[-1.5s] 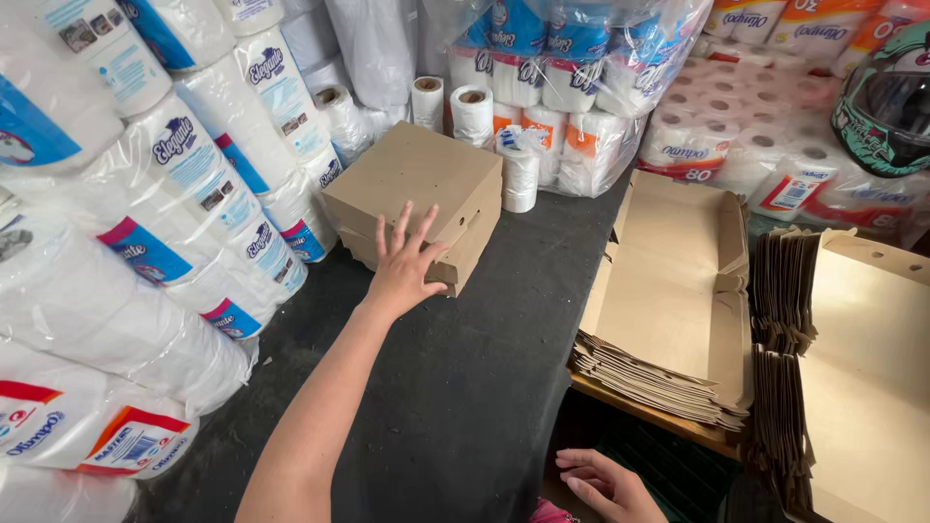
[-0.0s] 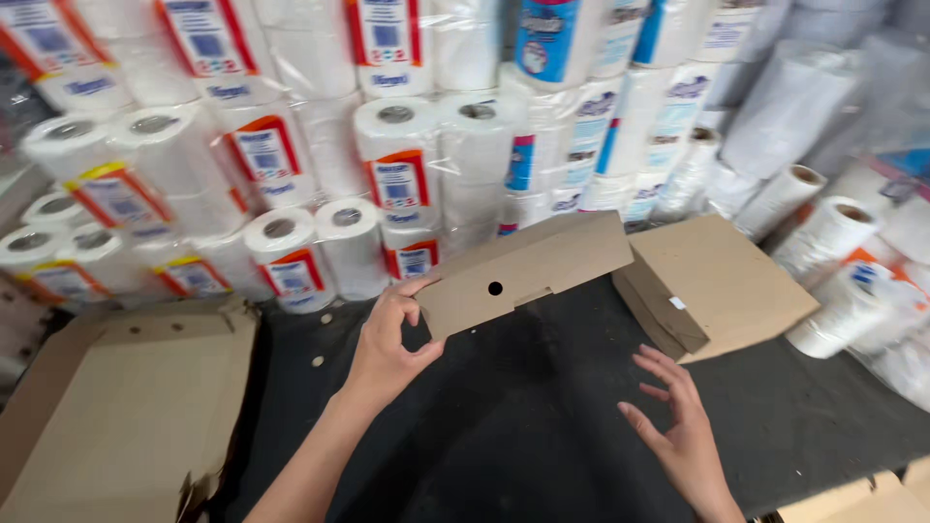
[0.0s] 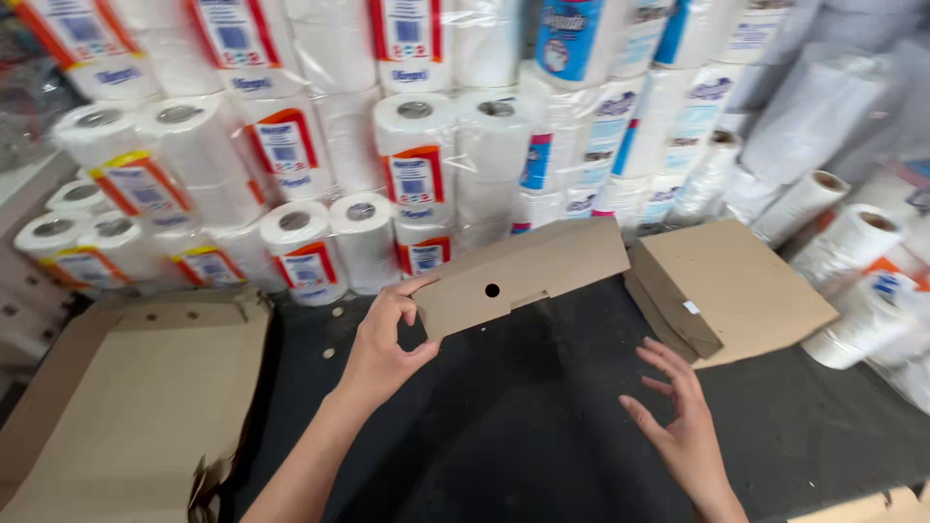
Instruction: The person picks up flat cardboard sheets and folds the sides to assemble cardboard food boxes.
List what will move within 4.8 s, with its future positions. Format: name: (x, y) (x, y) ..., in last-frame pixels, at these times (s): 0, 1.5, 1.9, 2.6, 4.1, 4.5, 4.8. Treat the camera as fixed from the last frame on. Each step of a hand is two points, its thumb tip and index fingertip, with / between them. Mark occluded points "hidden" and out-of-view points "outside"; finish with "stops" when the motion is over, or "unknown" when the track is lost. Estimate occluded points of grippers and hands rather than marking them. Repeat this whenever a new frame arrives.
brown cardboard food box: (520, 276) (459, 329) (448, 322) (451, 337) (456, 344) (493, 335) (520, 322)
left hand: (437, 342)/(407, 327) (464, 408)/(460, 377) (389, 388)/(371, 342) (378, 383)/(377, 387) (356, 374)/(366, 399) (386, 406)/(385, 417) (388, 383)/(381, 379)
right hand: (625, 401)/(635, 352) (536, 326)/(523, 282) (539, 340)/(545, 319) (536, 348)/(542, 364) (520, 302)/(548, 287) (584, 256)/(596, 268) (639, 291)/(623, 282)

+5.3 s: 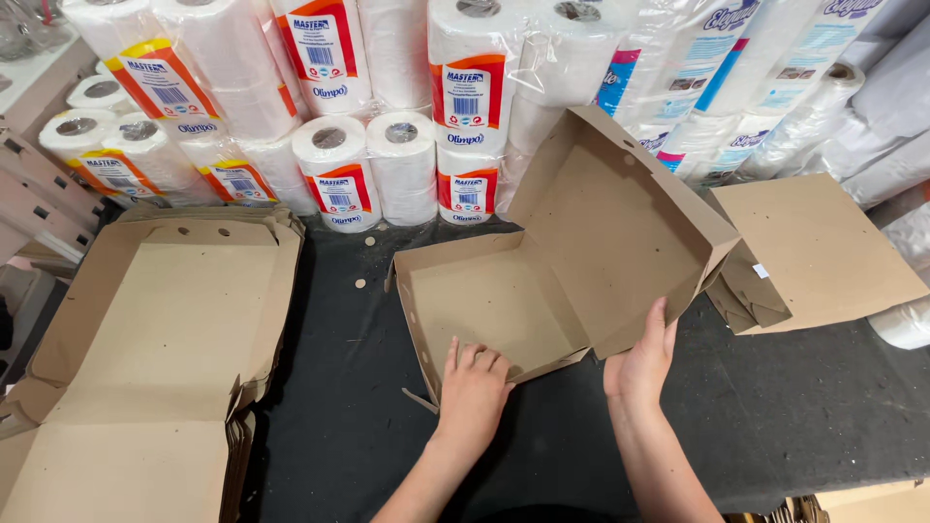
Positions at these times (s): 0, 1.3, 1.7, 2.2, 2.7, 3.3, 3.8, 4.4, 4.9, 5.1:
brown cardboard food box: (559, 276) (536, 285) (537, 284) (519, 292) (450, 310) stops
left hand: (508, 385)/(509, 363) (478, 339)/(462, 339) (480, 335)/(463, 336) (437, 352)/(422, 359) (378, 378)/(344, 365) (520, 380)/(520, 352) (519, 374)/(518, 345) (535, 378)/(538, 383) (575, 376)/(572, 385) (593, 363)/(574, 357)
right hand: (669, 300)/(670, 278) (526, 367)/(518, 354) (520, 361)/(511, 359) (558, 395)/(561, 357) (553, 389)/(551, 385) (639, 382)/(624, 379) (610, 373)/(596, 372) (601, 382)/(589, 381) (618, 385)/(607, 384) (646, 382)/(624, 389)

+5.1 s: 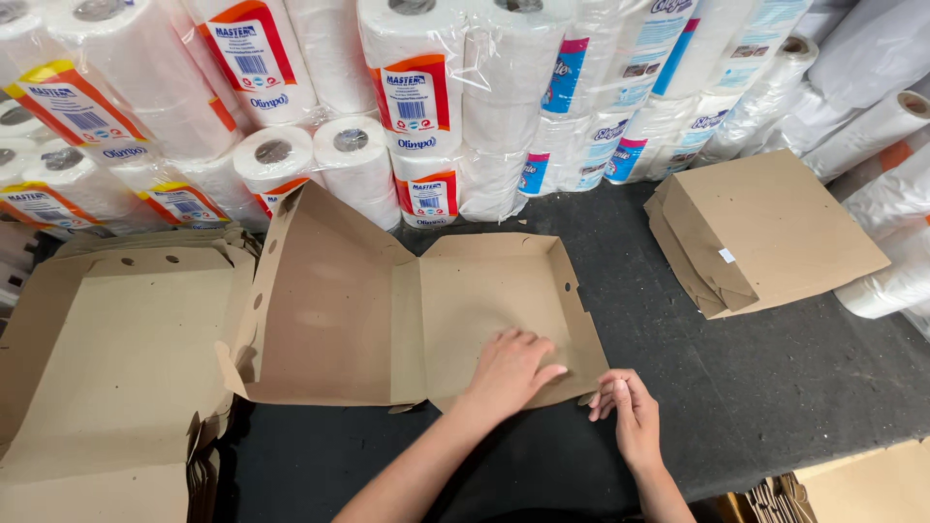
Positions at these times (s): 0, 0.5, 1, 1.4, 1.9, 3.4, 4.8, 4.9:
brown cardboard food box: (421, 323) (420, 317) (474, 310) (514, 235) (447, 285) (475, 309) stops
left hand: (566, 365)/(548, 358) (506, 235)/(480, 262) (475, 178)/(473, 209) (334, 208)/(393, 193) (317, 398)/(356, 351) (419, 385)/(423, 393) (315, 415)/(333, 404) (314, 416)/(325, 408)
right hand: (619, 380)/(599, 388) (655, 384)/(655, 358) (623, 393)/(629, 367) (509, 423)/(498, 406) (520, 401)/(508, 407) (600, 364)/(598, 357) (458, 390)/(432, 396) (464, 398)/(436, 402)

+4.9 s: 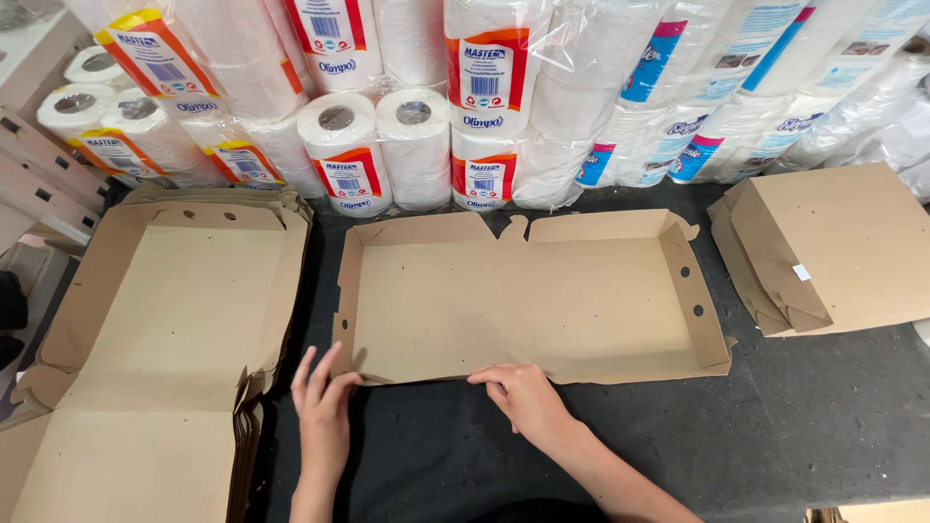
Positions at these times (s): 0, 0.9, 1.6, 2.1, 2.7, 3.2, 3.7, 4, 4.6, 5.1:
brown cardboard food box: (523, 301) (501, 325) (204, 434) (144, 424) (136, 429) (144, 422) stops
brown cardboard food box with white sticker: (837, 245) (837, 245) (837, 245) (837, 245) (837, 245) (837, 245) (837, 245) (837, 245) (837, 245) (885, 248)
left hand: (350, 387)/(362, 380) (290, 421)/(288, 377) outside outside outside outside outside outside (730, 491)/(759, 460) (780, 327)/(851, 334)
right hand: (500, 388)/(471, 388) (690, 379)/(674, 369) (384, 301)/(373, 282) (255, 272)/(250, 247) outside/(144, 455) (181, 493)/(175, 432) (493, 376)/(482, 347) (572, 393)/(568, 368) outside outside

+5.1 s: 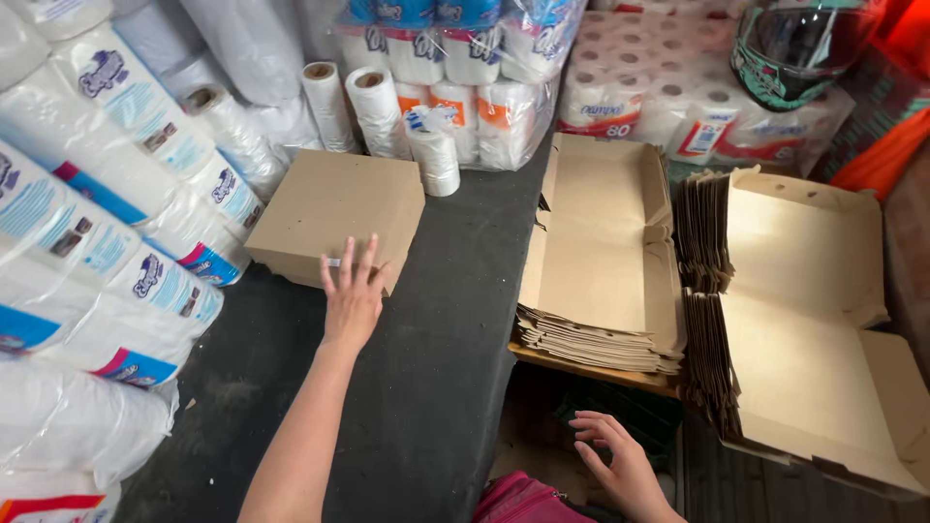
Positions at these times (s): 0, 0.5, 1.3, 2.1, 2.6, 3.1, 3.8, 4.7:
brown cardboard food box with white sticker: (339, 214) (327, 206) (311, 273) outside outside outside outside outside
left hand: (373, 300)/(394, 263) (349, 289)/(368, 242) (246, 400)/(196, 374) outside outside outside outside outside
right hand: (578, 445)/(570, 427) (571, 452)/(563, 434) (494, 426)/(485, 416) outside outside/(168, 514) (146, 522)/(117, 506) outside outside

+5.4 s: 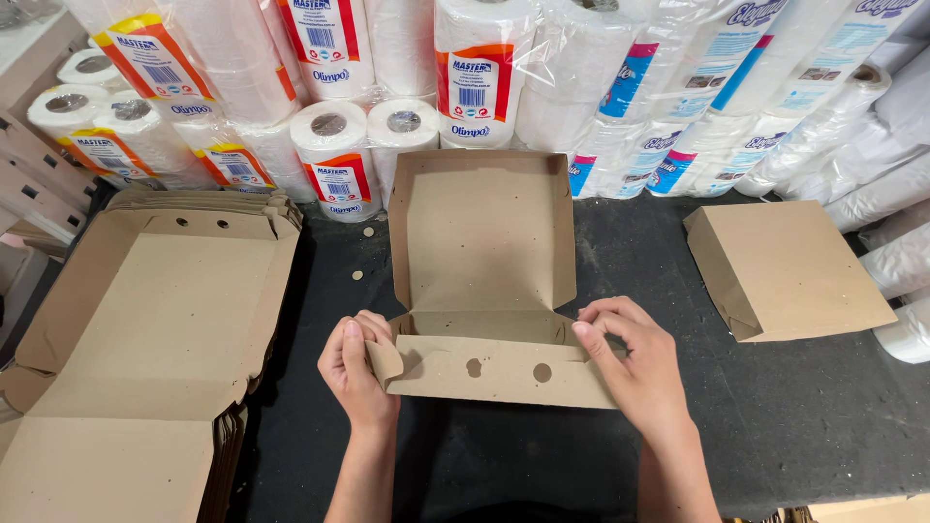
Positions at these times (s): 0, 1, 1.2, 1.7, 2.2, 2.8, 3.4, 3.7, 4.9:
brown cardboard food box with white sticker: (487, 298) (486, 288) (486, 290) (489, 288) (485, 299) (592, 285) (551, 280) stops
left hand: (357, 324)/(378, 357) (544, 375)/(552, 340) (541, 368)/(558, 334) (541, 366)/(552, 313) (550, 405)/(556, 364) (417, 364)/(423, 378) (474, 362)/(489, 360) (512, 348)/(494, 354) (497, 346)/(481, 347)
right hand: (572, 329)/(588, 361) (591, 316)/(592, 338) (583, 324)/(583, 339) (679, 296)/(646, 331) (562, 243)/(548, 237) (725, 315)/(714, 276) (603, 327)/(625, 308) (617, 367)/(624, 346) (557, 366)/(546, 362)

